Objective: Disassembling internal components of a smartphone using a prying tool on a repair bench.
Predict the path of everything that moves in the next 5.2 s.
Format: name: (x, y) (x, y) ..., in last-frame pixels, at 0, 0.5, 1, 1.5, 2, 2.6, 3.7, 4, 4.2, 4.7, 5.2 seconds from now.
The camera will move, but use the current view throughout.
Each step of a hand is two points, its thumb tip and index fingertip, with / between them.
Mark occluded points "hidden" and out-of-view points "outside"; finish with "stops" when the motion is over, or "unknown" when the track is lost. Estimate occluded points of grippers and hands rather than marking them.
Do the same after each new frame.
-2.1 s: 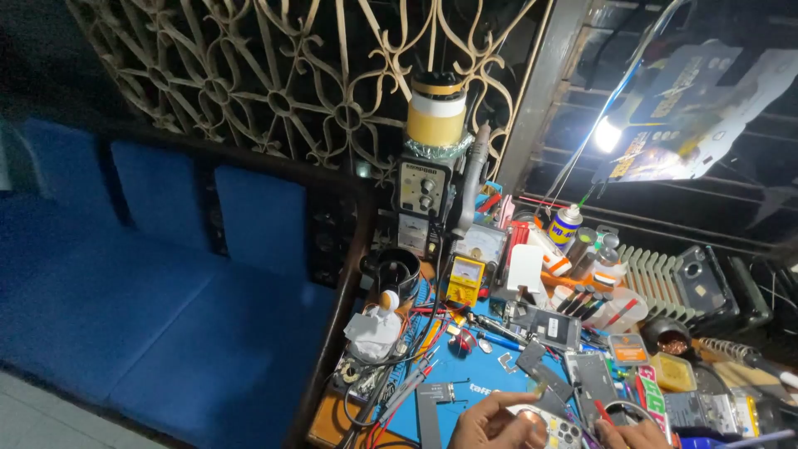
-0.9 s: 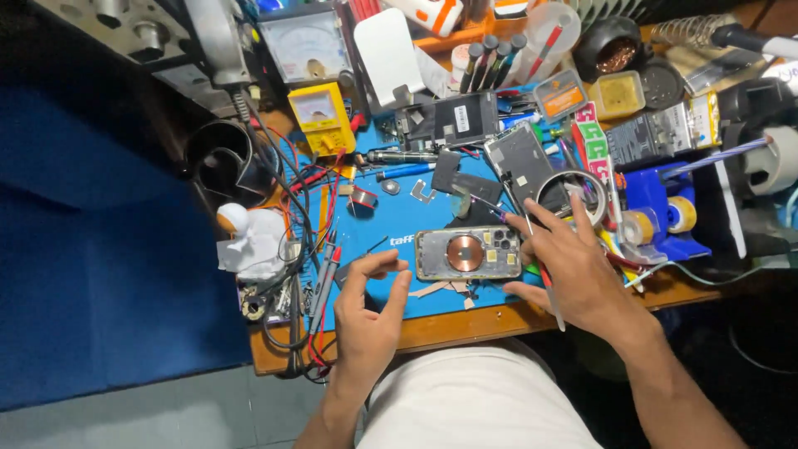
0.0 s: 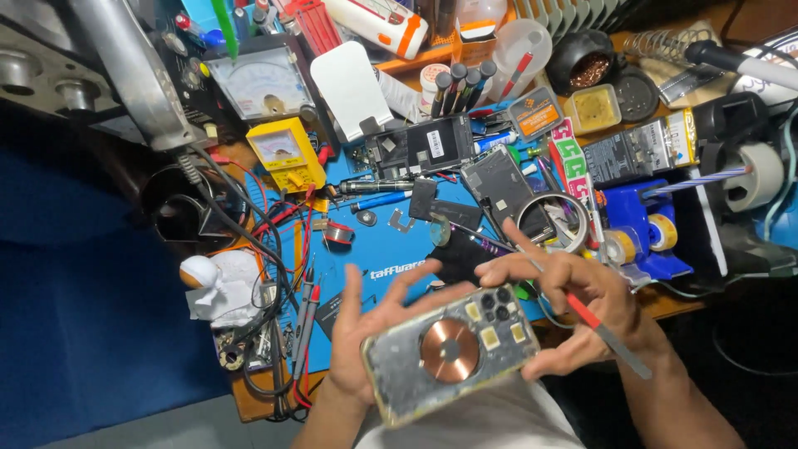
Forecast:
smartphone with exposed copper coil: (450, 353) (445, 341) (458, 358) (451, 376) (449, 391) (450, 387) (449, 397) stops
red-handled metal prying tool: (591, 319) (608, 312) (557, 340) (551, 352) (550, 359) (557, 366) (559, 366) (557, 369) (568, 370) (564, 368) (576, 348)
left hand: (351, 270)/(441, 268) (436, 283)/(484, 264) (460, 302)/(494, 279) (457, 320)/(494, 302) (459, 337)/(502, 324) (461, 332)/(502, 319) (466, 340)/(508, 330) (467, 347)/(511, 337) (467, 339)/(511, 333) (474, 353)/(519, 347) (467, 346)/(510, 346)
right hand: (526, 372)/(556, 311) (568, 290)/(552, 261) (511, 320)/(526, 317) (503, 338)/(515, 335) (503, 355)/(519, 347) (510, 353)/(526, 348) (511, 361)/(524, 354) (510, 368)/(523, 358) (523, 367)/(536, 360) (515, 367)/(527, 360) (565, 340)/(545, 336)

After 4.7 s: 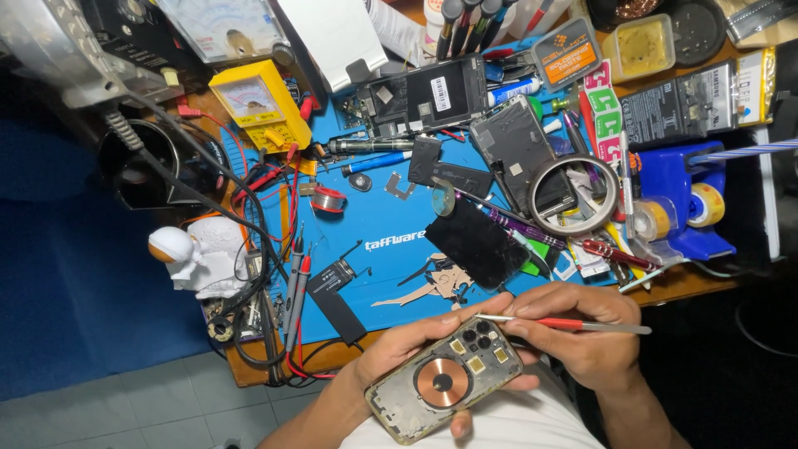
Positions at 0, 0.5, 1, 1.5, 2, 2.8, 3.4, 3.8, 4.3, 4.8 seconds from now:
smartphone with exposed copper coil: (443, 380) (443, 373) (435, 359) (430, 353) (431, 361) (434, 373) (435, 379) (437, 376) (437, 382) (443, 386)
red-handled metal prying tool: (565, 323) (578, 296) (558, 295) (567, 315) (564, 321) (580, 332) (570, 336) (579, 338) (569, 339) (587, 333)
left hand: (460, 321)/(512, 298) (452, 310)/(501, 302) (437, 308)/(474, 298) (423, 297)/(482, 275) (433, 308)/(489, 285) (439, 321)/(497, 302) (445, 329)/(500, 308) (442, 322)/(502, 301) (447, 333)/(502, 312) (453, 332)/(518, 317)
right hand: (508, 327)/(522, 317) (565, 290)/(542, 281) (523, 301)/(508, 279) (526, 307)/(530, 300) (524, 318)/(525, 311) (539, 332)/(536, 324) (527, 340)/(523, 330) (536, 334)/(532, 327) (526, 344)/(521, 332) (541, 333)/(542, 326)

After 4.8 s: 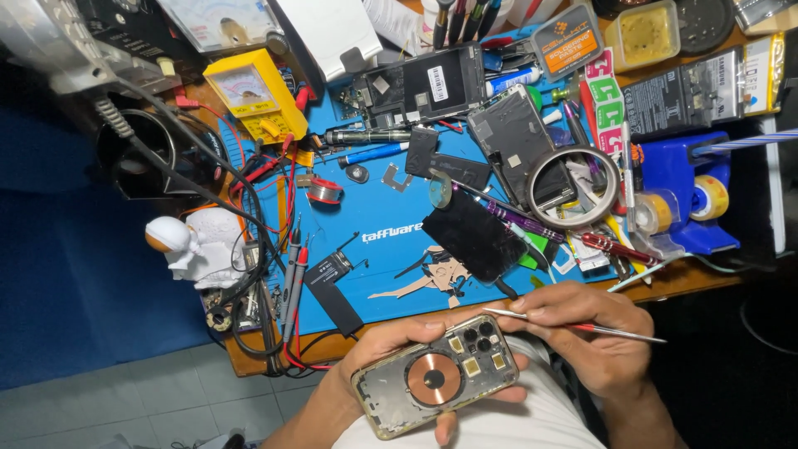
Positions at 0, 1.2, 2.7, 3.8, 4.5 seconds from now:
red-handled metal prying tool: (580, 327) (577, 338) (575, 338) (565, 337) (563, 340)
right hand: (533, 327)/(535, 320) (531, 345)/(531, 335) (524, 344)/(524, 330) (517, 342)/(517, 329) (514, 350)/(514, 336)

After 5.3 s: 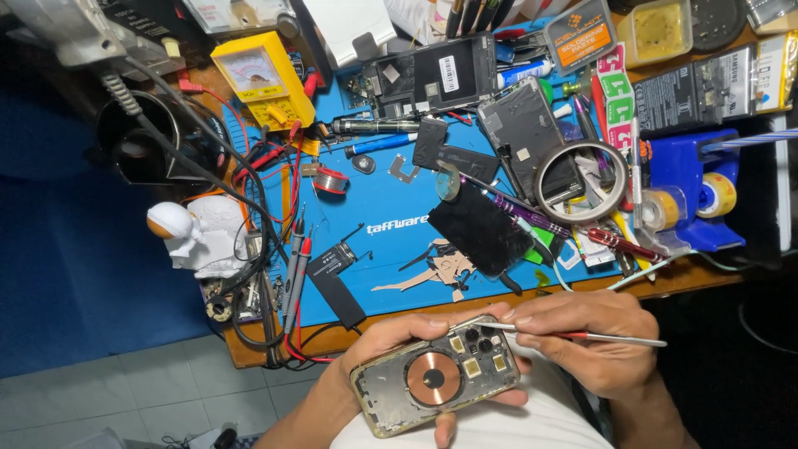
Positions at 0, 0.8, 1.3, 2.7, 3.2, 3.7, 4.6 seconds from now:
smartphone with exposed copper coil: (434, 377) (437, 375) (438, 354) (419, 384) (418, 401) (417, 401) (425, 294)
red-handled metal prying tool: (575, 335) (565, 331) (574, 302) (525, 299) (505, 341) (503, 337) (568, 270)
left hand: (448, 325)/(512, 313) (454, 322)/(517, 308) (438, 299)/(490, 280) (427, 338)/(488, 335) (433, 356)/(482, 381) (433, 356)/(482, 378) (399, 247)/(424, 194)
right hand: (523, 340)/(523, 328) (513, 342)/(513, 328) (531, 309)/(522, 289) (487, 320)/(475, 296) (471, 357)/(463, 356) (469, 358)/(460, 352) (562, 308)/(541, 227)

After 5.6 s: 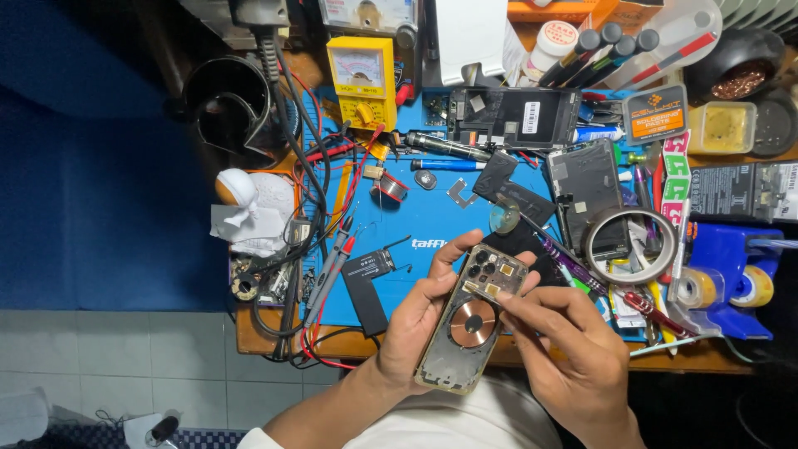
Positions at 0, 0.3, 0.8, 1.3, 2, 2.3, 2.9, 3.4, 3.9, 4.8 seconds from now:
smartphone with exposed copper coil: (471, 322) (471, 325) (474, 336) (477, 343) (479, 349) stops
red-handled metal prying tool: (530, 326) (529, 327) (486, 305) (485, 311) (494, 317) (499, 325) (503, 328) (501, 326) (502, 334) (515, 342)
left hand: (453, 274)/(479, 239) (451, 276)/(479, 242) (455, 282)/(484, 250) (459, 289)/(490, 258) (464, 297)/(496, 265) (467, 301)/(497, 268) stops
right hand: (508, 320)/(506, 296) (514, 321)/(500, 297) (531, 330)/(501, 299) (543, 329)/(498, 307) (544, 338)/(510, 314) (515, 350)/(513, 328) (514, 346)/(514, 329) (526, 343)/(513, 320) (521, 353)/(509, 332) (506, 355)/(513, 338)

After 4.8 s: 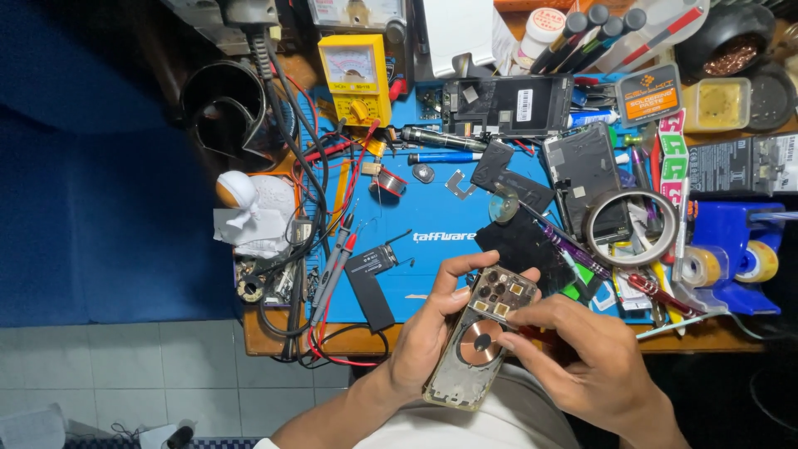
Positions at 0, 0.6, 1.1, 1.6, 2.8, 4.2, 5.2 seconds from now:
smartphone with exposed copper coil: (481, 340) (485, 346) (473, 312) (475, 268) (450, 256) (441, 260) (439, 261)
red-handled metal prying tool: (517, 327) (506, 323) (585, 323) (565, 327) hidden hidden hidden
left hand: (464, 288)/(495, 260) (433, 276)/(499, 261) (397, 269)/(444, 215) (397, 222)/(492, 187) (371, 227)/(442, 181) (358, 240)/(431, 183) (354, 235)/(426, 184)
right hand: (509, 340)/(516, 323) (510, 340)/(513, 321) (558, 329)/(556, 301) (547, 330)/(554, 290) (490, 352)/(474, 322) (493, 361)/(475, 334) (490, 359)/(471, 332)

